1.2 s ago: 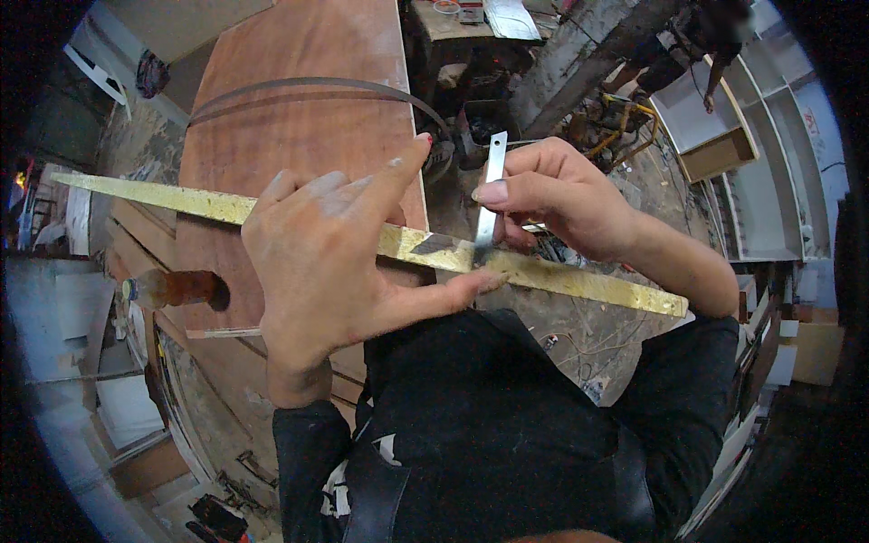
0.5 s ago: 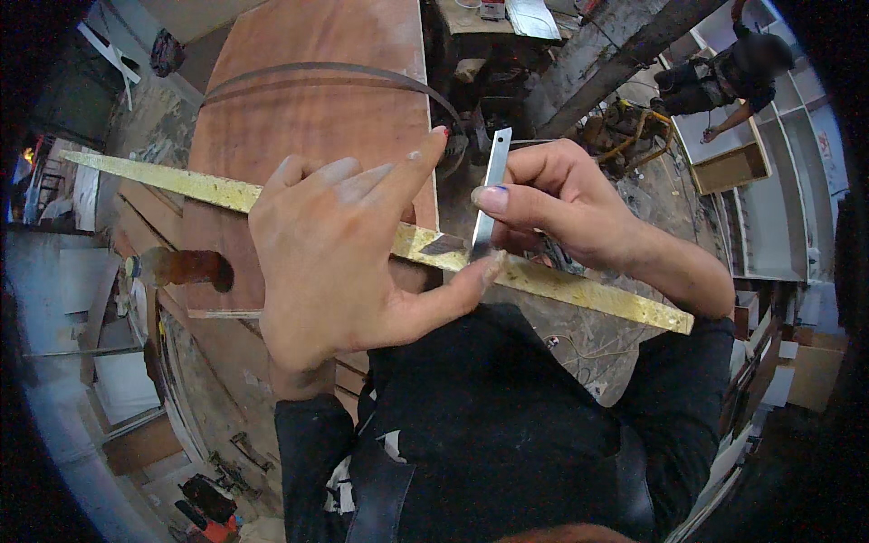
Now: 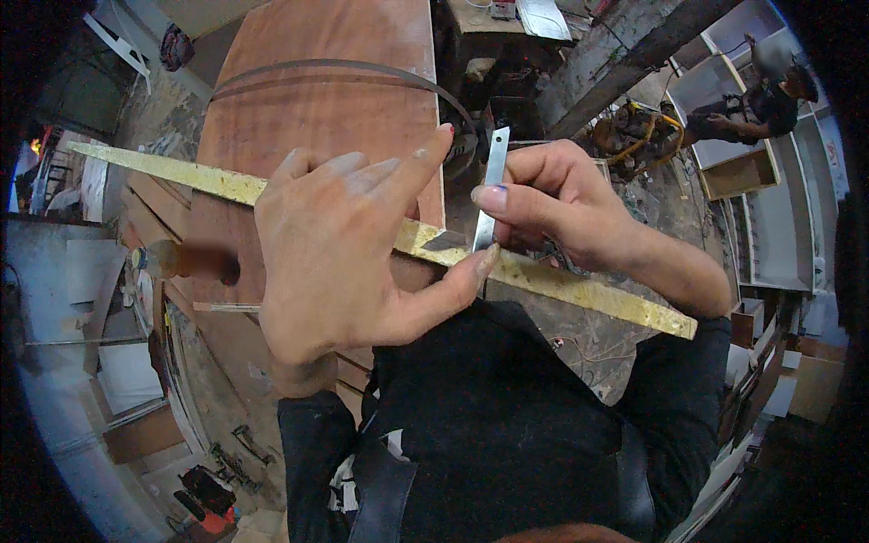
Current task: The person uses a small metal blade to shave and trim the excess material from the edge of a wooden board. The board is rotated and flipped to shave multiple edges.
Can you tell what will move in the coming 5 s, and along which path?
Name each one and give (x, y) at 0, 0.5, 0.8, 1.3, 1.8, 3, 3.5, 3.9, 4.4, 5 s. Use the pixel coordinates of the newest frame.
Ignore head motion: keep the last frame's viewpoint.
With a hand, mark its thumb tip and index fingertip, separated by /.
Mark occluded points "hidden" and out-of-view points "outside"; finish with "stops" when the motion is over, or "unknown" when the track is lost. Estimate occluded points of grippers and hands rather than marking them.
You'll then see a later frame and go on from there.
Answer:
wooden board with yellow glue-coated edge: (414, 239) (415, 238) (412, 236) (412, 236) (410, 237) (406, 287) (391, 305) (387, 311) (392, 304) (380, 293)
small metal blade: (492, 190) (485, 184) (468, 183) (484, 183) (479, 190) (498, 242) (473, 261) (465, 274) (466, 270) (455, 258)
left hand: (448, 263)/(449, 123) (456, 267)/(451, 119) (456, 269)/(429, 91) (455, 266)/(406, 74) (457, 272)/(414, 83) (457, 309)/(405, 142) (438, 328)/(398, 162) (427, 334)/(400, 172) (441, 334)/(401, 167) (442, 331)/(378, 147)
right hand: (477, 196)/(494, 240) (470, 199)/(496, 237) (460, 198)/(492, 235) (471, 192)/(500, 230) (464, 197)/(495, 236) (475, 254)/(513, 281) (457, 274)/(497, 311) (447, 283)/(492, 317) (444, 275)/(501, 309) (428, 273)/(497, 298)

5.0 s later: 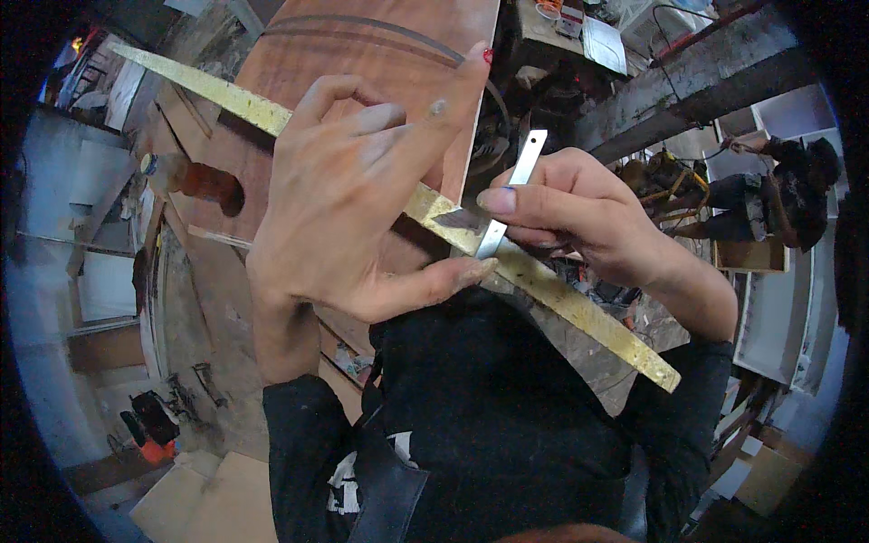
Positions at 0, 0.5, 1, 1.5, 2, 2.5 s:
wooden board with yellow glue-coated edge: (422, 204) (410, 211) (410, 197) (409, 192) (453, 223) (447, 227)
small metal blade: (512, 194) (498, 194) (506, 182) (515, 183) (480, 174) (483, 161)
left hand: (472, 273)/(475, 56) (471, 288)/(455, 52) (478, 282)/(451, 35) (458, 253)/(466, 58) (436, 229)/(388, 21) (413, 212)/(377, 53)
right hand: (482, 198)/(540, 254) (470, 188)/(534, 254) (480, 182)/(528, 250) (499, 175)/(522, 250) (466, 172)/(484, 243) (459, 164)/(479, 235)

